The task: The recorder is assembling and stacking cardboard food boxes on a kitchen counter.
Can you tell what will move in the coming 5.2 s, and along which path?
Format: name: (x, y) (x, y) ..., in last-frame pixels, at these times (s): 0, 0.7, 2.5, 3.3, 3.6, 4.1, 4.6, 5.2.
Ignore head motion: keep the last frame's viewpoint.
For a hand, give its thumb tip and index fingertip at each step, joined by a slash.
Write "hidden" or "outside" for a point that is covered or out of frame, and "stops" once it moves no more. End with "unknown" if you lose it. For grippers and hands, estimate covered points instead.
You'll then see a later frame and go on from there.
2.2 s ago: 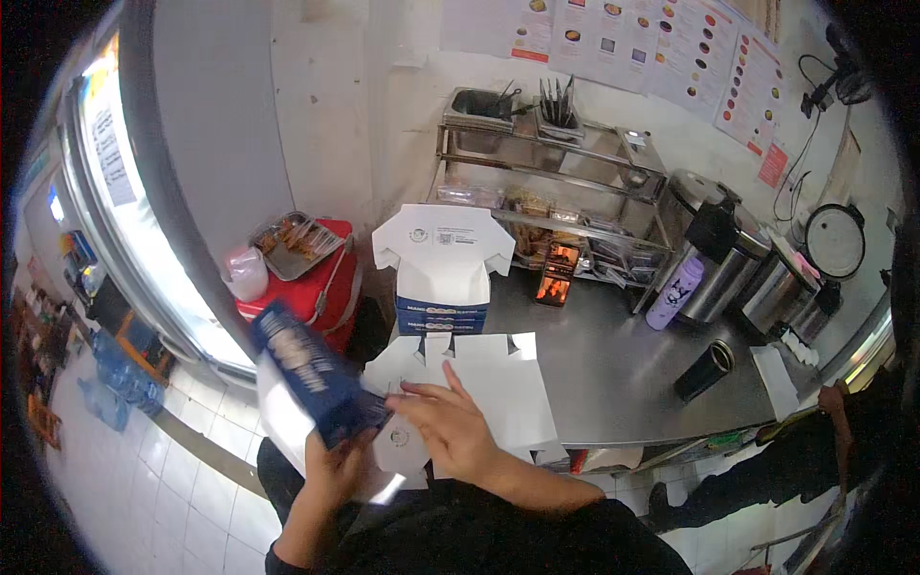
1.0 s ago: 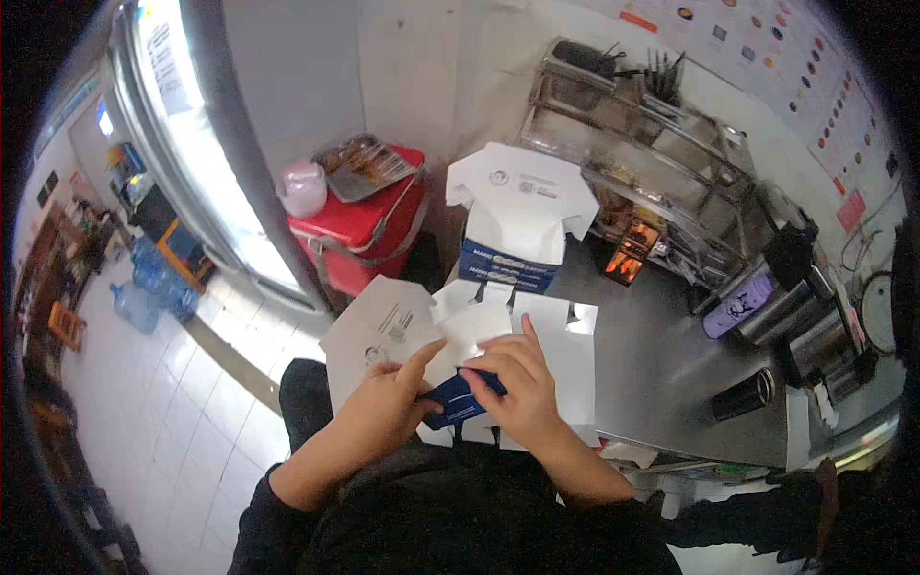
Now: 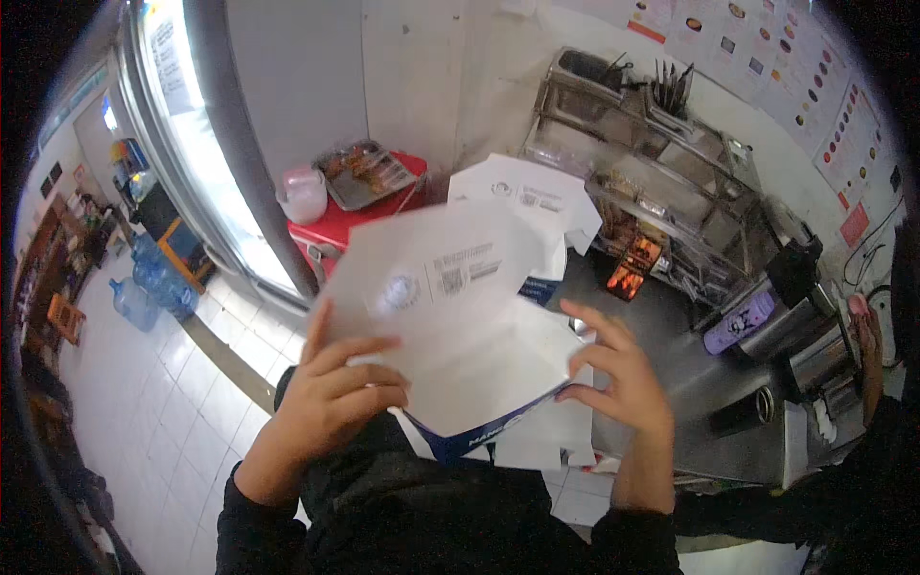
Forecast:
blue and white cardboard food box: (460, 331) (535, 203) (494, 218) stops
blue and white cardboard food box: (543, 436) (543, 436) (500, 376) (379, 413) (350, 429) (220, 472) (178, 462) (142, 413)
left hand: (389, 402)/(401, 397) (464, 268)/(467, 261) (429, 360)/(410, 349) (451, 354)/(415, 319) (447, 363)/(432, 335) (412, 411)/(432, 370) (388, 391)/(379, 351) (420, 402)/(433, 383)
right hand: (558, 402)/(572, 364) (542, 277)/(555, 273) (580, 368)/(603, 342) (528, 350)/(531, 326) (497, 365)/(495, 342) (490, 372)/(485, 352) (500, 383)/(492, 369) (463, 422)/(447, 386)

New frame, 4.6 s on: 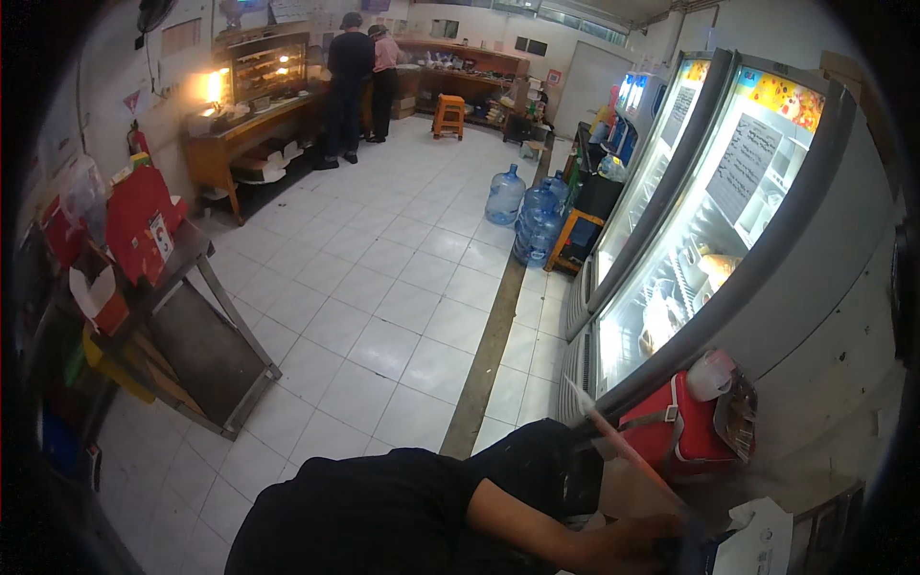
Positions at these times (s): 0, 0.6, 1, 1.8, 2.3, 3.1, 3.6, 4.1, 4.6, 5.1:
blue and white cardboard food box: (647, 496) (724, 493) (650, 550) (681, 528) (673, 505) (672, 495) (649, 506) (633, 518) (631, 523) (692, 558)
left hand: (659, 570)/(679, 548) outside (619, 555)/(634, 547) (610, 524)/(632, 512) (650, 510)/(671, 492) (644, 552)/(673, 537) (633, 565)/(659, 551) (583, 539)/(608, 530) (568, 552)/(619, 529) (605, 556)/(638, 556)
right hand: outside outside (644, 559)/(669, 546) (654, 571)/(688, 549) (633, 562)/(665, 544) outside/(656, 572) outside/(634, 565) (631, 572)/(647, 562) (593, 558)/(606, 554) outside

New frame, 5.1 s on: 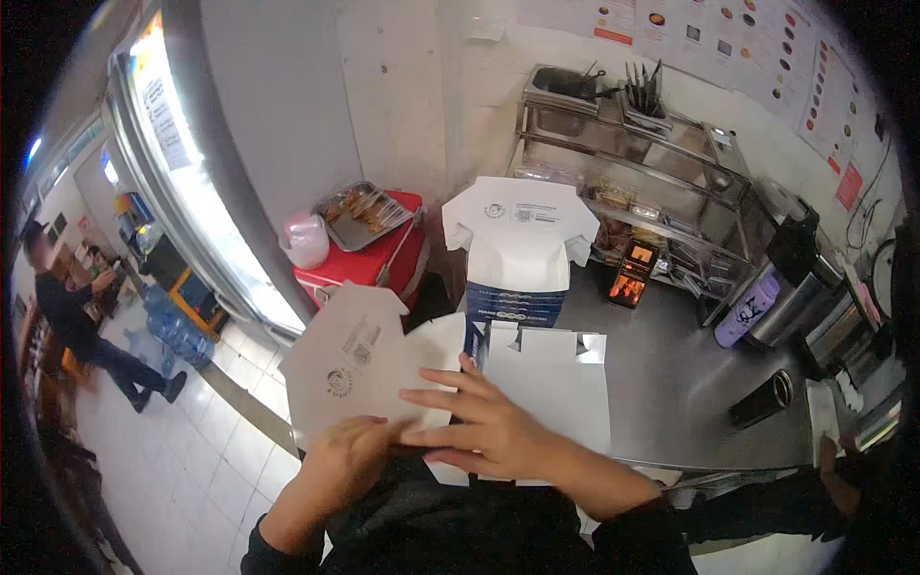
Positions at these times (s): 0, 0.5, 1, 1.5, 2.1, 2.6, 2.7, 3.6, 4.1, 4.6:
blue and white cardboard food box: (395, 374) (547, 192) (528, 233) (523, 237) stops
blue and white cardboard food box: (543, 388) (543, 388) (543, 388) (543, 388) (543, 388) (543, 388) (520, 397) (504, 408) (444, 446) (318, 477)
left hand: (391, 446)/(400, 412) (447, 304)/(448, 278) (467, 290)/(463, 275) (456, 270)/(464, 246) (459, 232)/(459, 240) (427, 335)/(419, 325) (432, 373)/(420, 359) (418, 375)/(401, 344) (377, 419)/(409, 402) (339, 435)/(314, 390)
right hand: (435, 453)/(428, 437) (559, 289)/(572, 281) (554, 291)/(567, 290) (563, 265)/(567, 242) (552, 267)/(564, 245) (587, 365)/(611, 333) (579, 391)/(609, 359) (605, 348)/(605, 338) (570, 398)/(558, 384) (435, 467)/(409, 455)

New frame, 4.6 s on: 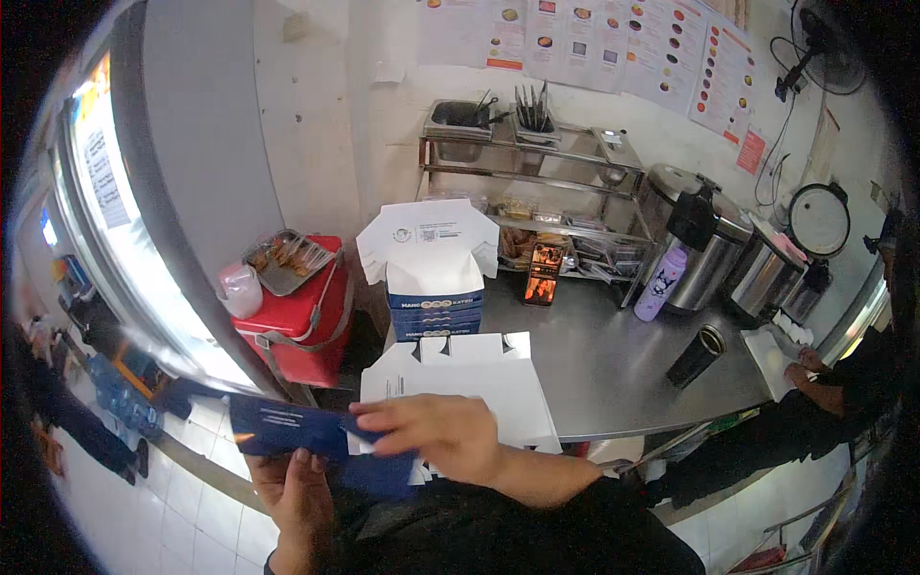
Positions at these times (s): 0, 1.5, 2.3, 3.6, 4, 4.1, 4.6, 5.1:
blue and white cardboard food box: (302, 428) (312, 393) (280, 427) (261, 444) (272, 394) (282, 411) (300, 428) (334, 396)
left hand: (305, 452)/(276, 416) (298, 469)/(292, 445) (268, 462)/(229, 406) (264, 484)/(260, 462) (292, 472)/(290, 447) (294, 477)/(292, 446) (306, 485)/(281, 423) (307, 473)/(311, 472)
right hand: (396, 457)/(370, 446) (319, 442)/(305, 418) (313, 481)/(293, 433) (328, 488)/(311, 459) (325, 446)/(306, 420) (326, 447)/(316, 424) (330, 444)/(330, 432) (382, 445)/(374, 428)

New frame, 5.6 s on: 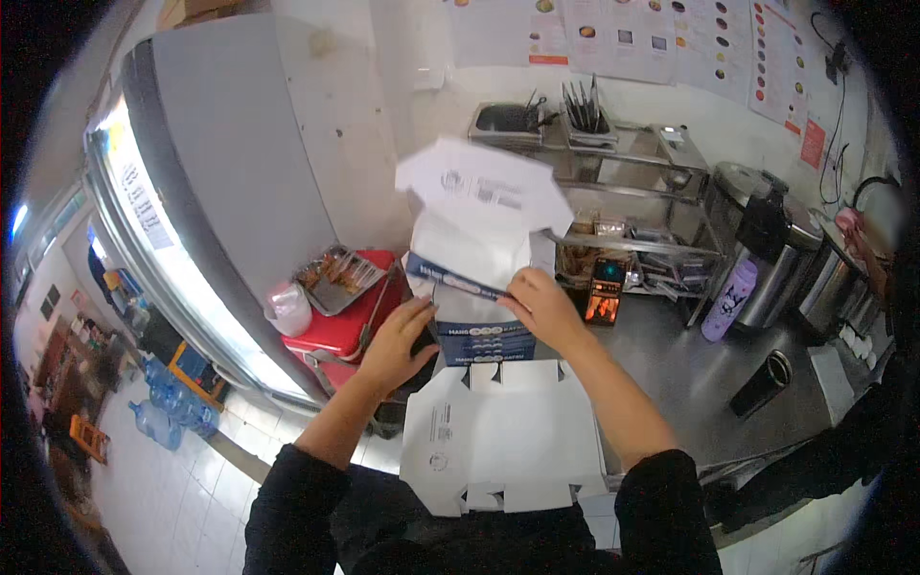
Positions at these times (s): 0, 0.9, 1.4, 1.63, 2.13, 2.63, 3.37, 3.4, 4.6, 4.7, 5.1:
blue and white cardboard food box: (477, 230) (483, 269) stops
blue and white cardboard food box: (500, 436) (500, 436) (500, 436) (500, 436) (500, 433) (484, 445) (373, 478) (364, 474) (281, 435) (360, 407) (387, 432)
left hand: (431, 347)/(432, 312) (429, 299)/(430, 278) (431, 282)/(436, 278) (432, 279)/(441, 277) (429, 454)/(408, 429) (429, 450)/(406, 421) (333, 471)/(367, 447) (334, 471)/(360, 442) (359, 489)/(363, 468) (368, 494)/(371, 477) (370, 499)/(368, 480)
right hand: (503, 306)/(513, 298) (540, 284)/(532, 262) (538, 291)/(534, 271) (538, 292)/(534, 272) (558, 433)/(592, 396) (567, 413)/(582, 376) (482, 508)/(464, 502) (470, 520)/(453, 510) (396, 500)/(368, 485) (393, 478)/(370, 461) (388, 466)/(389, 450)

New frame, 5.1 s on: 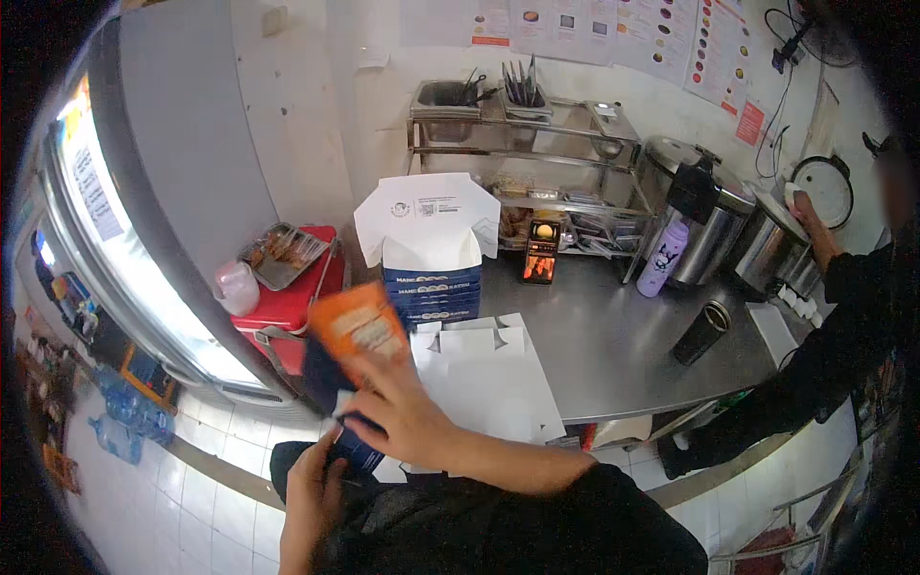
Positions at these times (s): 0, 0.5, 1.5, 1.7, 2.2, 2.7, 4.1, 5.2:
blue and white cardboard food box: (356, 371) (331, 365) (311, 425) (292, 415) (317, 428) (323, 405) (501, 240) (434, 219)
left hand: (340, 464)/(335, 444) (334, 455)/(335, 434) (262, 438)/(261, 416) (278, 446)/(257, 423) (296, 453)/(259, 415) (348, 448)/(348, 433) (310, 347)/(292, 310) (380, 276)/(377, 265)
right hand: (354, 422)/(354, 405) (374, 409)/(371, 333) (368, 478)/(346, 417) (362, 446)/(331, 400) (405, 459)/(374, 436) (390, 444)/(369, 410) (505, 352)/(520, 336) (484, 240)/(479, 223)

